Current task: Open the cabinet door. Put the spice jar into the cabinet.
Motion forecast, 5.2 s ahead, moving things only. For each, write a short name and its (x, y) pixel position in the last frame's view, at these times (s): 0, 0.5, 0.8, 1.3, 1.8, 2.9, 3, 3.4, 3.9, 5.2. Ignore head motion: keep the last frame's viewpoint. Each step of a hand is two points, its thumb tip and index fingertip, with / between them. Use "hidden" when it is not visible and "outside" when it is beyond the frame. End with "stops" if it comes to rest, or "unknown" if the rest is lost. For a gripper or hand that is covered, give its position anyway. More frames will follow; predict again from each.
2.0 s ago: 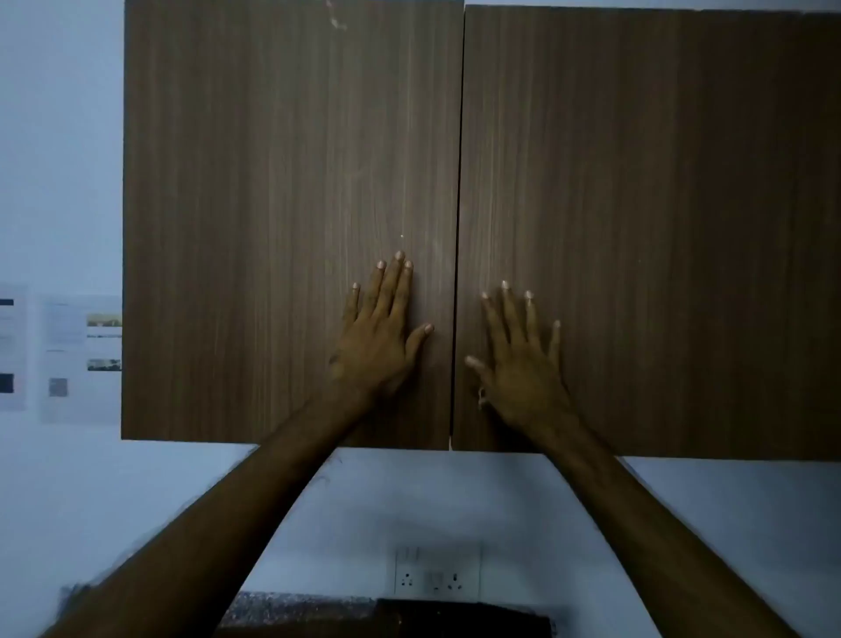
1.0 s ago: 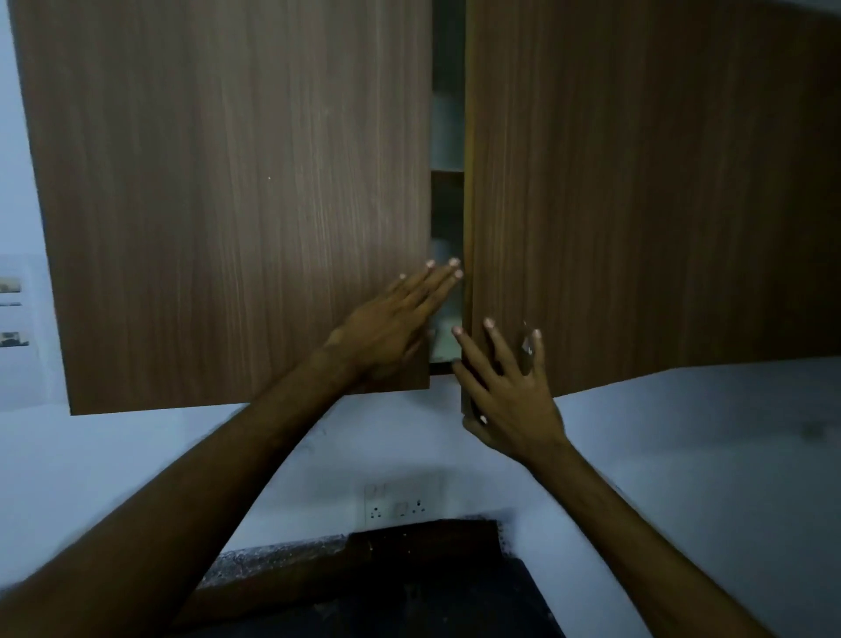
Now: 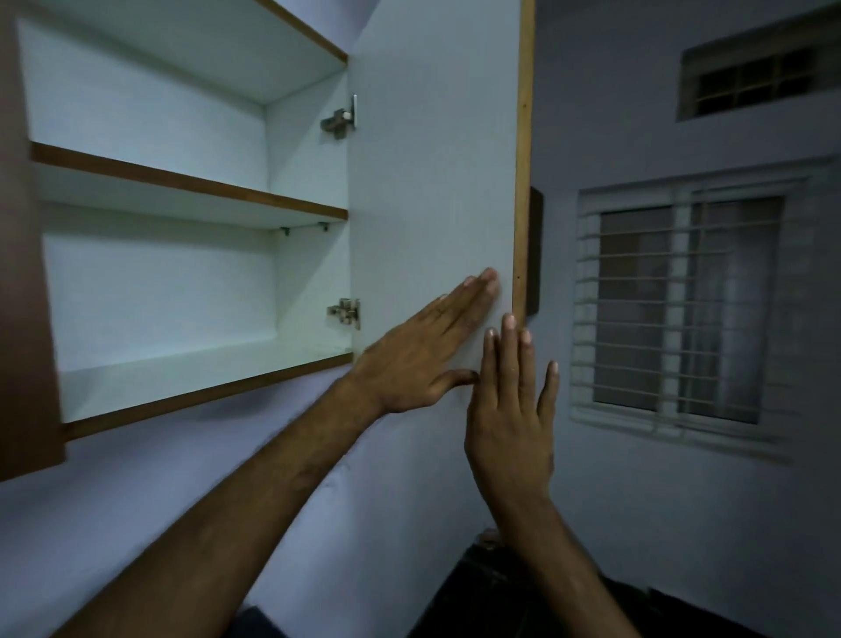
wooden cabinet door with white inner face: (440, 171) (475, 202) (479, 210) (441, 235) (441, 235) hidden hidden hidden hidden hidden
wooden cabinet door with white inner face: (24, 263) (24, 263) (24, 263) (24, 263) outside hidden hidden hidden hidden hidden
left hand: (484, 372)/(487, 283) (529, 380)/(530, 312) (503, 402)/(526, 348) (220, 335)/(262, 290) (52, 314)/(71, 283) unknown
right hand: (493, 394)/(505, 333) (547, 368)/(572, 328) (539, 382)/(565, 343) (286, 373)/(310, 324) (21, 375)/(41, 320) unknown

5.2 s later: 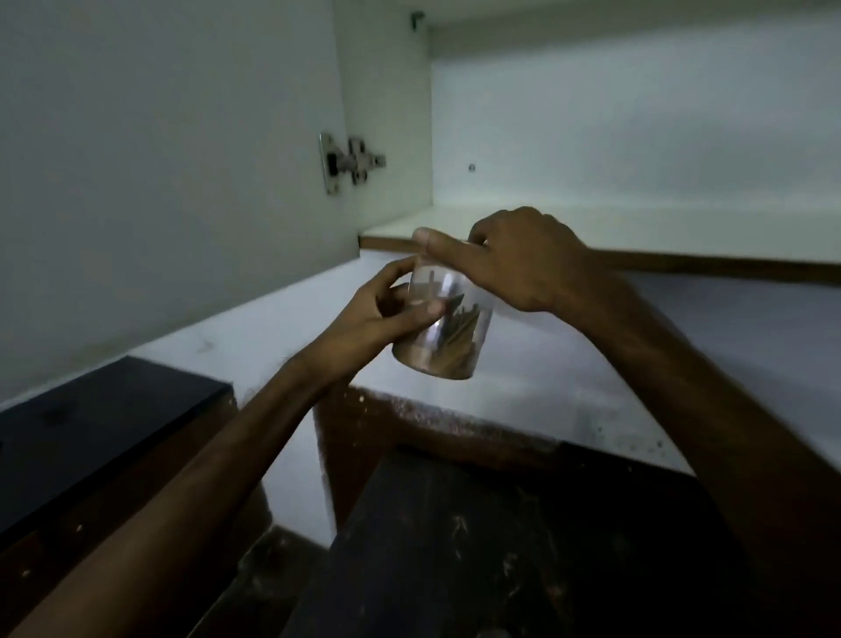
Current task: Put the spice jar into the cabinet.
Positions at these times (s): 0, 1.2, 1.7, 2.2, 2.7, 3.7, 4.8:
steel-lidded jar of cinnamon: (444, 320) (496, 180) stops
steel-lidded jar of orange chilli powder: outside outside outside outside outside (442, 377) (554, 184)
left hand: (438, 304)/(435, 264) (432, 215)/(437, 217) (433, 219)/(431, 234) (420, 304)/(426, 257) (350, 625)/(365, 611) (395, 340)/(443, 354) (483, 214)/(462, 179)
right hand: (424, 231)/(478, 272) (484, 176)/(503, 148) (483, 184)/(519, 118) (436, 282)/(457, 254) outside (424, 334)/(435, 320) (534, 174)/(560, 136)

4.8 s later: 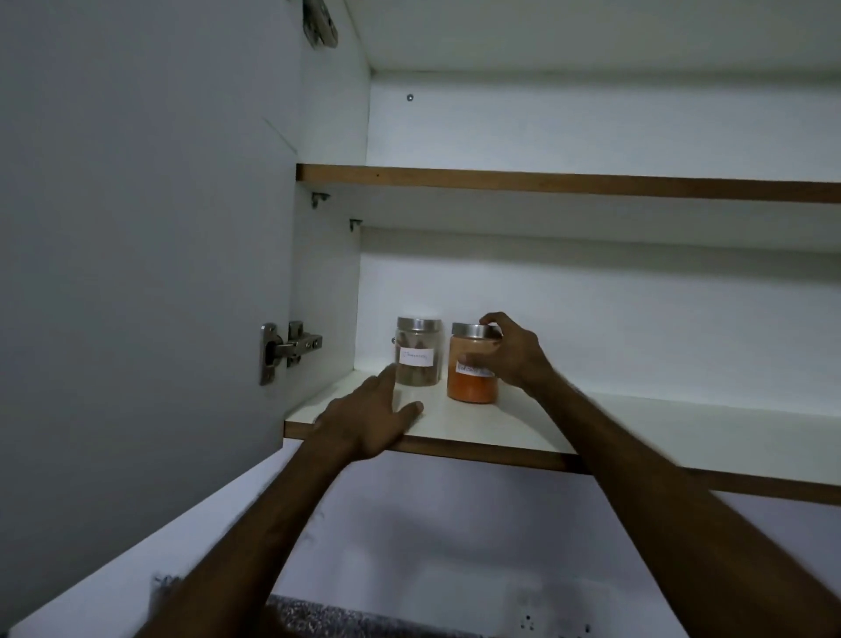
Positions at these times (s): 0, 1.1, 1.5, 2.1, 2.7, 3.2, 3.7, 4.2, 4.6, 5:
steel-lidded jar of black pepper: outside outside outside outside outside (535, 376) (509, 361) stops
left hand: (421, 400)/(396, 359) (421, 438)/(418, 418) outside outside outside/(421, 618) (467, 416)/(447, 369) (469, 441)/(446, 414) (469, 442)/(444, 415) (458, 501)/(440, 430) outside
right hand: (462, 359)/(480, 329) (447, 414)/(465, 445) outside outside outside/(470, 580) (519, 371)/(556, 322) (498, 366)/(521, 328) (489, 374)/(538, 311) (489, 468)/(509, 428) outside

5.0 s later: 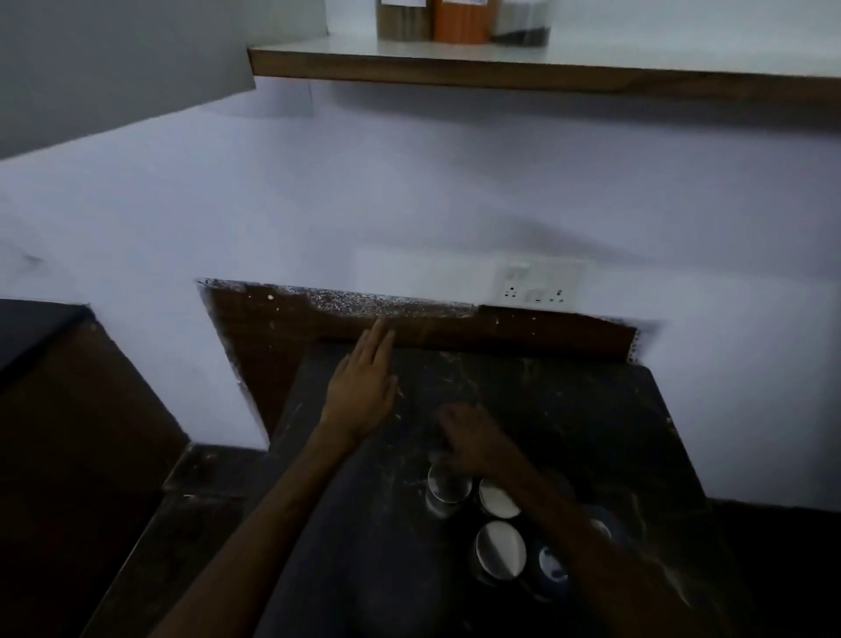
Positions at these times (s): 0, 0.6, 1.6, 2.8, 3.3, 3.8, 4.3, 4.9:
steel-lidded jar of green fennel: (447, 489) (428, 445) outside (582, 3) (590, 3) stops
left hand: (395, 375)/(388, 328) (401, 439)/(394, 366) (555, 35)/outside (545, 79)/(512, 41) (539, 87)/(512, 40) (508, 210)/(496, 148) (428, 465)/(426, 441) (433, 502)/(436, 475)
right hand: (432, 451)/(438, 406) (445, 452)/(408, 402) outside outside outside (529, 137)/(553, 78) (482, 513)/(495, 469) (476, 524)/(487, 468)

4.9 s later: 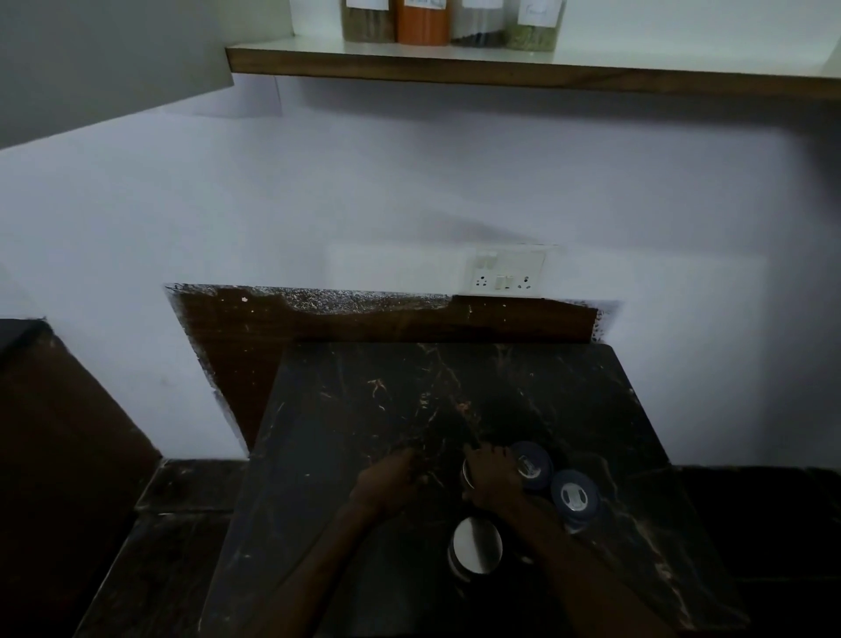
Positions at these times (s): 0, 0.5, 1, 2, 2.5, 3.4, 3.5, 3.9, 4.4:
steel-lidded jar of cloves: (477, 478) (460, 354) (591, 215) outside outside hidden hidden hidden (592, 15)
steel-lidded jar of tan whole spice: (474, 550) (474, 550) (474, 550) (474, 550) (474, 550) (474, 550) (476, 548) (480, 454) (654, 159)
left hand: (423, 477)/(424, 453) (468, 395)/(446, 324) (565, 269)/(515, 201) (617, 18)/(568, 13) (615, 23)/(564, 58) (465, 439)/(461, 405) (453, 482)/(452, 454) (465, 500)/(471, 431) (676, 228)/(644, 105)
right hand: (464, 496)/(471, 444) (449, 322)/(458, 312) (578, 232)/(589, 164) (593, 9)/outside (588, 21)/outside (479, 559)/(465, 493) (470, 587)/(452, 518) (482, 478)/(472, 415) (613, 199)/(677, 81)

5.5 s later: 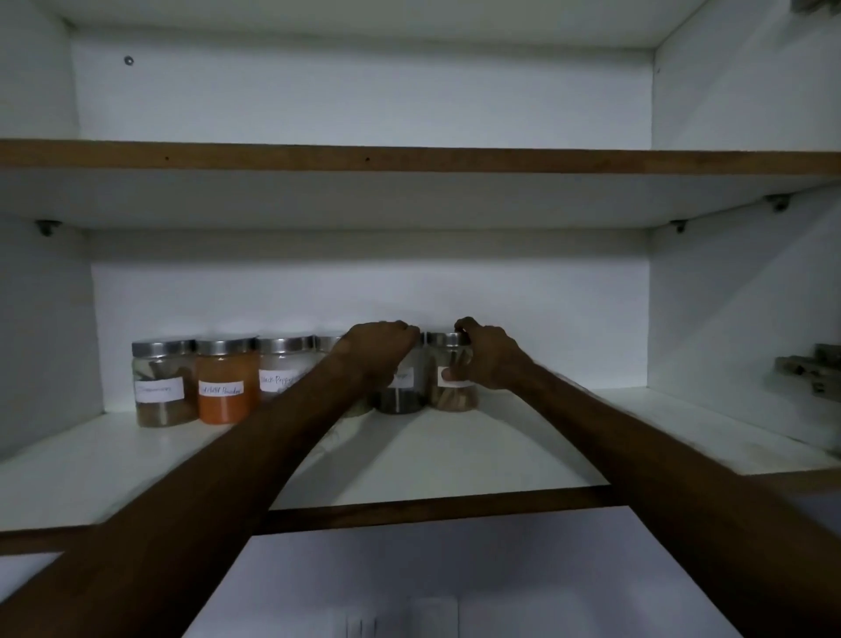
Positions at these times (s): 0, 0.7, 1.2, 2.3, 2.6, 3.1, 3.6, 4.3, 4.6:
gray-lidded jar of garam masala: outside outside outside outside outside outside (519, 371) (510, 370) (510, 371)
left hand: (387, 368)/(409, 334) (389, 412)/(412, 340) outside outside outside outside (488, 327)/(477, 286) (449, 375)/(458, 324) (455, 384)/(462, 326)
right hand: (442, 377)/(458, 336) (451, 391)/(475, 345) outside outside outside outside (527, 383)/(538, 309) (506, 382)/(520, 343) (522, 390)/(542, 332)

